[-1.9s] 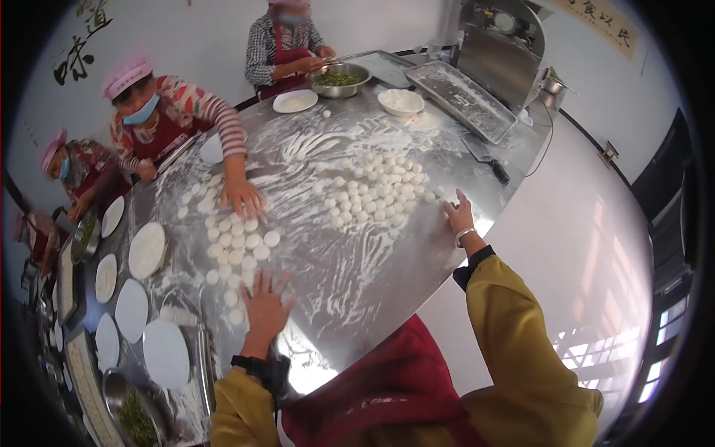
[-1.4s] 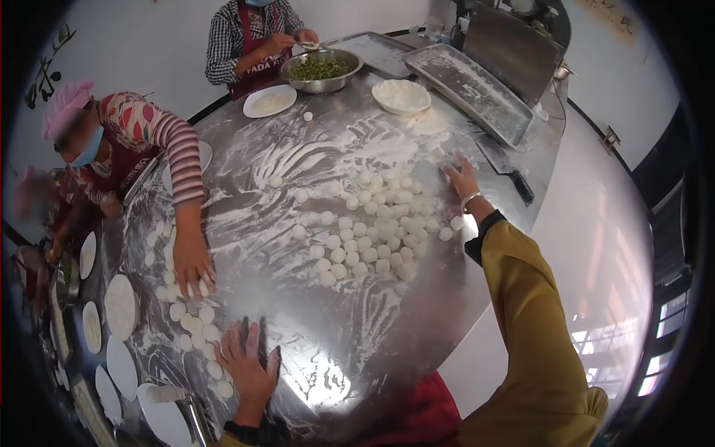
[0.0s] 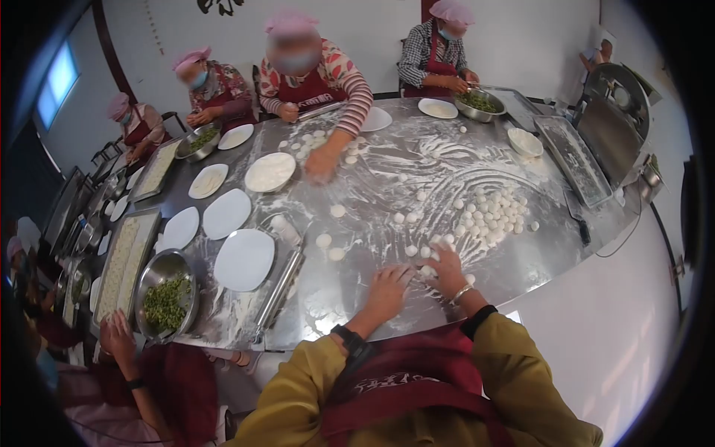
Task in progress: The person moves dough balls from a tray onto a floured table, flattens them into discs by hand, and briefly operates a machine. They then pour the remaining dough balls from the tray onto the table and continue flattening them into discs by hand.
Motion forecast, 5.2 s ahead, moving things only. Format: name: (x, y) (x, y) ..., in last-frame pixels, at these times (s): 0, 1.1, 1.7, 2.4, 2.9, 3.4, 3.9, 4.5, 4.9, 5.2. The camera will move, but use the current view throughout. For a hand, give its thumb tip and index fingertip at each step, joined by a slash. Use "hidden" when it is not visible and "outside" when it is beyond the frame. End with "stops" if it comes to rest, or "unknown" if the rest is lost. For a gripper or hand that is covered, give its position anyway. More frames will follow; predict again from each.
white dough ball: hidden hidden (382, 287) (358, 285) (339, 283) stops
white dough ball: hidden hidden hidden (409, 250) (394, 258) (377, 268) (357, 278) stops
white dough ball: hidden hidden hidden hidden hidden (387, 290) (377, 289) (363, 287) stops
white dough ball: hidden (467, 277) (467, 277) (467, 277) (467, 277) (467, 277) (467, 277) (464, 277) (398, 284) (401, 289)
white dough ball: hidden (466, 287) (466, 287) (466, 287) (466, 287) (466, 287) (466, 287) (462, 287) (401, 293) (410, 291)
left hand: (408, 289)/(413, 270) (409, 279)/(405, 251) (362, 279)/(358, 257) (405, 276)/(405, 251) (404, 272)/(404, 246) (391, 271)/(391, 246) (401, 280)/(405, 258) (425, 280)/(432, 255) (389, 278)/(395, 258) (397, 295)/(405, 284)
right hand: (423, 281)/(420, 264) (421, 271)/(422, 253) (379, 300)/(382, 283) (419, 258)/(417, 248) (422, 271)/(421, 260) (392, 301)/(395, 288) (417, 296)/(422, 286) (461, 295)/(466, 284) (402, 301)/(408, 290) (411, 301)/(416, 290)

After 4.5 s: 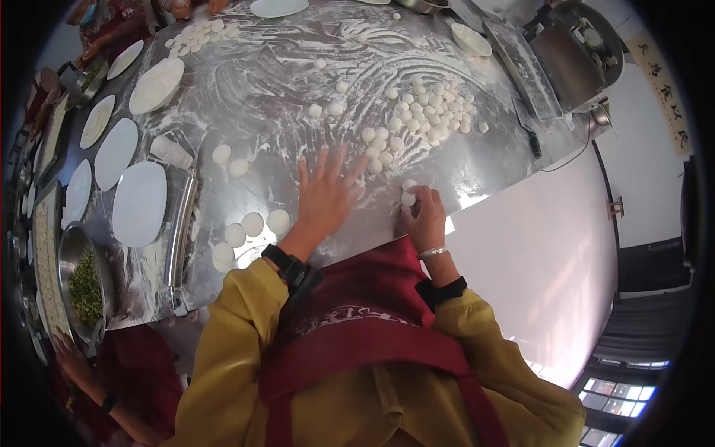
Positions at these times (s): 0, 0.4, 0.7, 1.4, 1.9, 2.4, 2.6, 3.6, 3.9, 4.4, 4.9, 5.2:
white dough ball: (409, 186) (322, 202) (326, 209) (322, 222) (247, 253) stops
white dough ball: (408, 199) (327, 215) (341, 214) (366, 218) (363, 216) (244, 213) stops
white dough ball: hidden hidden hidden hidden (377, 167) (377, 167) (376, 167) (274, 222) stops
white dough ball: hidden hidden hidden hidden hidden hidden hidden (368, 197) (294, 213) stops
white dough ball: hidden hidden hidden hidden hidden hidden hidden hidden hidden (361, 164) (353, 186) (348, 203)
left hand: (357, 190)/(364, 158) (309, 192)/(314, 165) (323, 214)/(331, 198) (325, 233)/(326, 212) (350, 196)/(352, 164) (355, 189)/(359, 156) (356, 196)/(360, 165) (330, 189)/(332, 155) (363, 177)/(362, 139) (337, 191)/(332, 157) (328, 190)/(325, 158) (342, 179)/(340, 142)
right hand: (404, 207)/(410, 193) (330, 222)/(336, 206) (342, 221)/(347, 206) (359, 225)/(364, 205) (358, 227)/(360, 206) (372, 184)/(376, 166) (375, 177)/(378, 158) (356, 205)/(360, 188) (368, 202)/(371, 187) (362, 183)/(367, 166) (353, 198)/(358, 182) (358, 201)/(358, 191)

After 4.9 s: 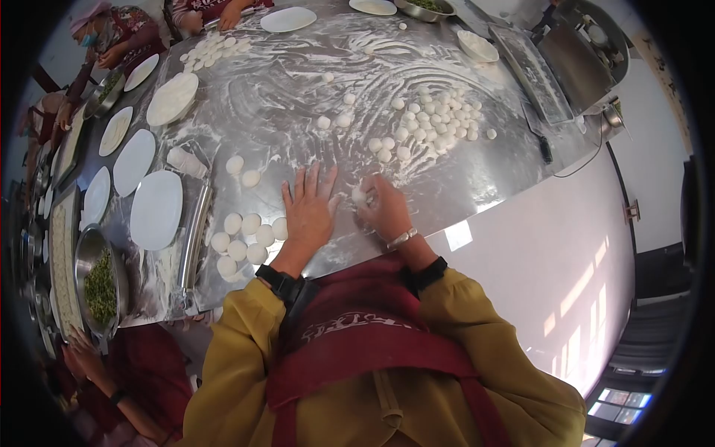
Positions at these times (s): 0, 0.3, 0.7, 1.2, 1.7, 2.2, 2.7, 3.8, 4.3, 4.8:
white dough ball: (360, 194) (354, 212) (268, 253) (268, 253) (268, 253) (268, 253) (268, 253) (268, 253) (268, 253) hidden
white dough ball: hidden hidden hidden hidden (394, 161) (297, 229) stops
white dough ball: hidden hidden hidden hidden (380, 159) (380, 159) (376, 172) (382, 221) (344, 229) (309, 236)
left hand: (335, 199)/(332, 168) (347, 187)/(345, 152) (386, 198)/(394, 166) (374, 193)/(373, 157) (367, 207)/(367, 176) (401, 202)/(406, 170) (363, 213)/(364, 185) (381, 187)/(381, 153) (373, 215)/(377, 184) (273, 276)/(240, 241)
right hand: (359, 206)/(364, 191) (364, 209)/(364, 200) (398, 163)/(401, 147) (382, 206)/(382, 191) (394, 170)/(395, 156) (417, 183)/(416, 176) (379, 183)/(381, 164) (379, 223)/(380, 209) (406, 217)/(407, 205) (322, 247)/(308, 208)

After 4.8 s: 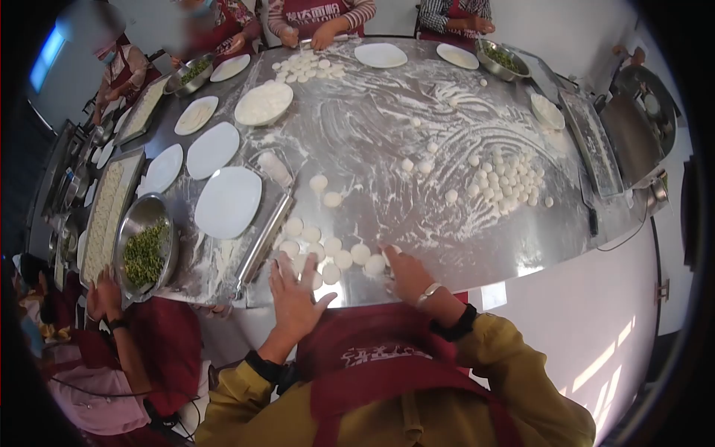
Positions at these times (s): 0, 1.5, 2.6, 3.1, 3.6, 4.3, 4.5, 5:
white dough ball: hidden hidden (359, 252) (345, 263) (347, 259) (336, 255) (332, 254) (320, 250)
white dough ball: hidden hidden (389, 264) (389, 274) (397, 267) (381, 261) (376, 263) (360, 260)
white dough ball: hidden hidden hidden (423, 252) (423, 252) (423, 252) (423, 252) (394, 257)
left hand: (333, 293)/(312, 254) (465, 184)/(465, 165) (358, 255)/(362, 236) (345, 269)/(346, 253) (342, 267)/(342, 251) (376, 236)/(382, 210) (353, 227)/(354, 198) (376, 241)/(382, 215)
right hand: (383, 277)/(381, 240) (510, 171)/(517, 158) (386, 266)/(385, 249) (387, 275)/(389, 260) (390, 276)/(392, 260) (381, 275)/(386, 259) (374, 274)/(379, 260) (393, 265)/(397, 251)

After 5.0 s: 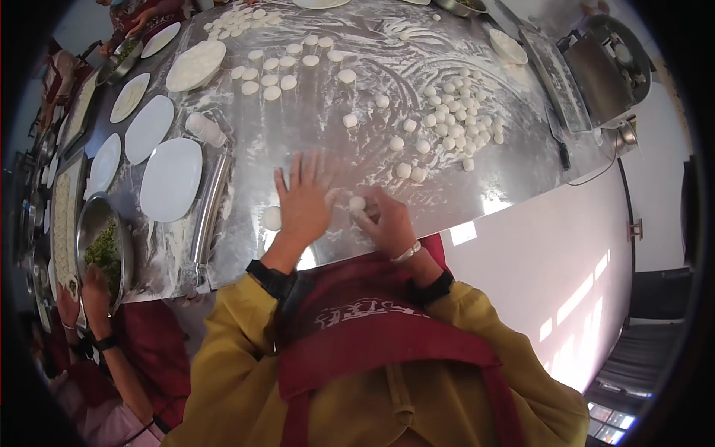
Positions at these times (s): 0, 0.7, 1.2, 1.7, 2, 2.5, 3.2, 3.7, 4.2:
white dough ball: (315, 217) (284, 216) stops
white dough ball: (357, 205) (335, 207) (303, 211) (303, 211) (303, 211) (303, 211) hidden hidden hidden
white dough ball: (403, 170) (382, 188) (351, 196) (310, 208) (279, 218) stops
white dough ball: (418, 174) (418, 174) (418, 173) (361, 207) (354, 206) (338, 205) (308, 201) stops
white dough ball: (397, 143) (397, 143) (397, 143) (397, 143) (397, 143) (361, 201) (324, 201) (294, 201) (294, 201)
white dough ball: (423, 146) (423, 146) (423, 146) (423, 146) (423, 146) (423, 146) (368, 208) (349, 205) (323, 202)
left hand: (335, 190)/(337, 159) (351, 191)/(353, 160) (397, 188)/(403, 156) (343, 178)/(344, 146) (399, 187)/(405, 154) (356, 176)/(350, 141) (355, 184)/(357, 152) (405, 186)/(413, 156) (401, 174)/(405, 140)
right hand: (357, 215)/(360, 198) (378, 200)/(382, 182) (412, 189)/(418, 168) (366, 210)/(370, 194) (409, 173)/(413, 156) (368, 204)/(367, 186) (366, 207)/(371, 197) (457, 174)/(464, 160) (402, 191)/(402, 179)

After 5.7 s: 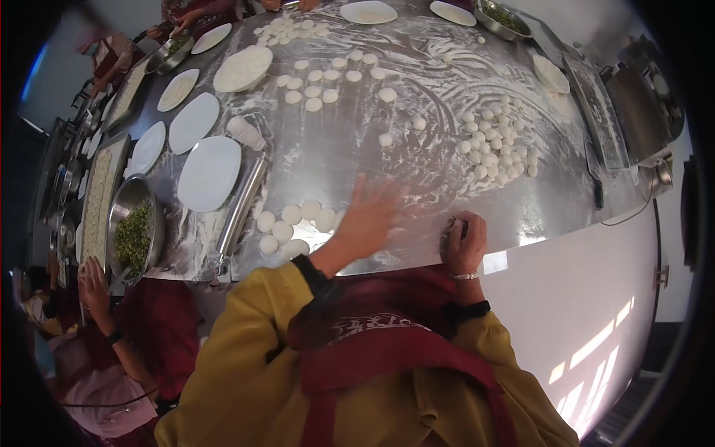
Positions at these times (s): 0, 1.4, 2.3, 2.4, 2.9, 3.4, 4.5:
white dough ball: (385, 140) hidden (339, 229) (334, 230) (330, 227) (326, 224) hidden
white dough ball: (419, 123) (419, 123) (435, 211) (423, 217) (382, 233) hidden hidden
left hand: (400, 229)/(413, 201) (415, 204)/(430, 178) (340, 239)/(341, 218) (338, 238)/(338, 210) (371, 208)/(377, 178) (406, 208)/(414, 176) (400, 182)/(411, 153)
right hand: (458, 223)/(459, 219) (449, 229)/(456, 218) (434, 221)/(438, 204) (422, 226)/(428, 210) (382, 242)/(388, 226) (407, 227)/(412, 213) (561, 147)/(558, 146)

